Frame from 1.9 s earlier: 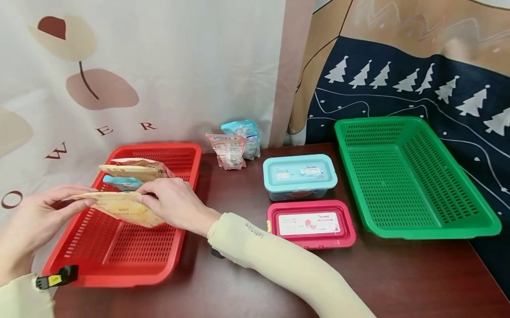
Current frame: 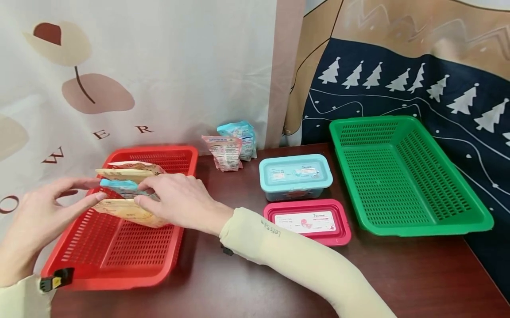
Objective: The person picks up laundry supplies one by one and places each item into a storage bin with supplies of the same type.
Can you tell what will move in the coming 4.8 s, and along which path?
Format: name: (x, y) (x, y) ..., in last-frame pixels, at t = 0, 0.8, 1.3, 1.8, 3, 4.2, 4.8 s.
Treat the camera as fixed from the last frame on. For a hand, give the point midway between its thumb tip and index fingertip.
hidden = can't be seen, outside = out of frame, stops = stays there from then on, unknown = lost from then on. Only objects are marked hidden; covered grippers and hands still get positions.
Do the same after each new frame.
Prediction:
yellow pouch: (131, 211) (110, 209) stops
pink pouch: (225, 153) (225, 153) (225, 153) (226, 154) (227, 157) (223, 170) (198, 190)
left hand: (94, 190) (185, 160) (205, 140) (205, 137) (205, 139) (197, 152) (169, 170)
right hand: (130, 195) (216, 134) (223, 134) (223, 137) (228, 138) (225, 154) (198, 173)

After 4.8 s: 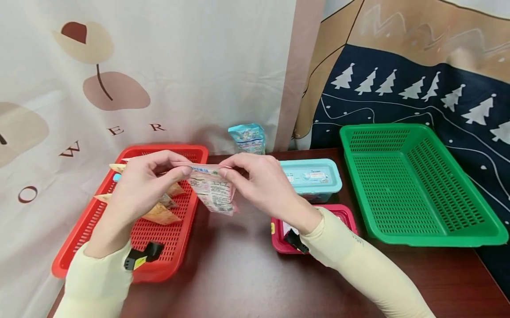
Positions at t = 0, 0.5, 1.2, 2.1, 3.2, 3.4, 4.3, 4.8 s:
pink pouch: (212, 188) (187, 196) (145, 213) (138, 220) stops
left hand: (184, 168) (155, 174) (103, 195) (102, 212) (115, 212) (116, 210) (162, 163) (205, 149)
right hand: (212, 172) (184, 181) (140, 200) (129, 212) (134, 214) (137, 213) (177, 167) (237, 138)

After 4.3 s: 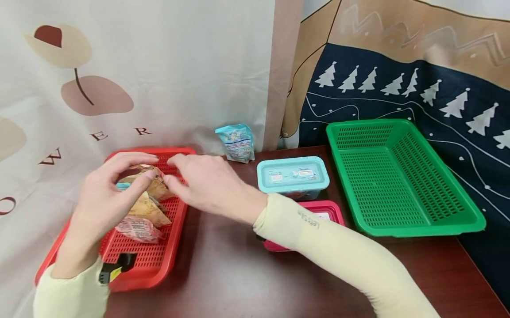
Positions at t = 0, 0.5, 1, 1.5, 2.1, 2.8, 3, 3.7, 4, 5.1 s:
blue pouch: (237, 143) (237, 143) (237, 143) (237, 143) (234, 145) (236, 144) (235, 144) (229, 145) (230, 145) (203, 179)
left hand: (148, 168) (192, 152) (211, 139) (208, 128) (217, 136) (215, 128) (213, 125) (207, 122) (207, 119) (189, 156)
right hand: (163, 172) (224, 139) (245, 125) (240, 122) (236, 134) (238, 126) (237, 124) (235, 121) (235, 119) (210, 151)

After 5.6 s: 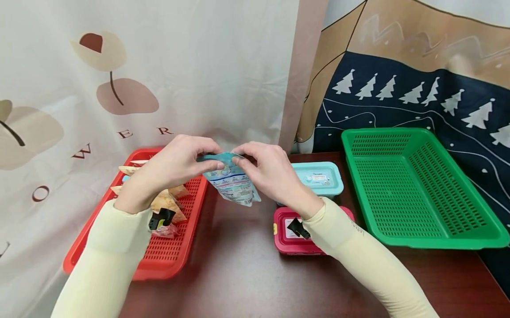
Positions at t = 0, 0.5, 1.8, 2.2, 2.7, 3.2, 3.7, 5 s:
blue pouch: (231, 178) (221, 188) (174, 180) (163, 177) (157, 174) (143, 174) (141, 209) (159, 227)
red plastic basket: (144, 216) (144, 216) (144, 216) (144, 216) (147, 212) (155, 204) stops
left hand: (216, 166) (209, 177) (157, 166) (141, 163) (134, 161) (112, 164) (112, 203) (145, 205)
right hand: (224, 160) (217, 174) (202, 217) (185, 221) (185, 218) (192, 211) (192, 211) (201, 206)

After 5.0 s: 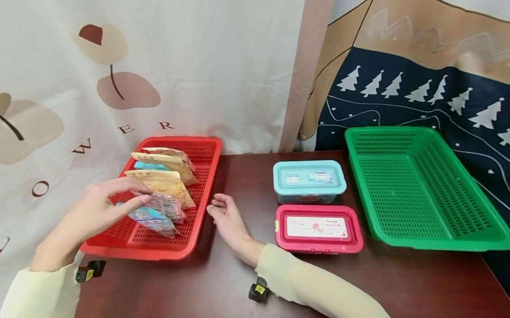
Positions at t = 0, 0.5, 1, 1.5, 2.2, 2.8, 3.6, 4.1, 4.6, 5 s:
light blue lidded box: (309, 181) (309, 181) (309, 181) (309, 181) (309, 181) (309, 181) (300, 178) stops
left hand: (146, 199) (176, 178) (210, 170) (248, 170) (264, 169) (267, 176) (260, 171) stops
right hand: (202, 202) (220, 194) (264, 176) (307, 148) (328, 152) (328, 163) (323, 161) (322, 171) stops

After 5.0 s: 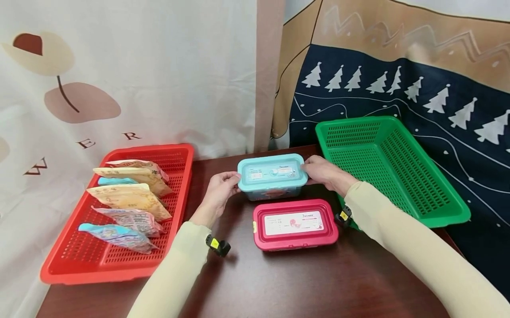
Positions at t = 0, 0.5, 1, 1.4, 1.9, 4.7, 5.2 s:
light blue lidded box: (273, 176) (271, 172) (274, 162) (281, 153) (293, 144) (370, 148) (365, 148)
left hand: (233, 175) (231, 170) (232, 161) (236, 153) (245, 142) (346, 142) (349, 140)
right hand: (294, 167) (294, 161) (297, 149) (305, 138) (317, 127) unknown

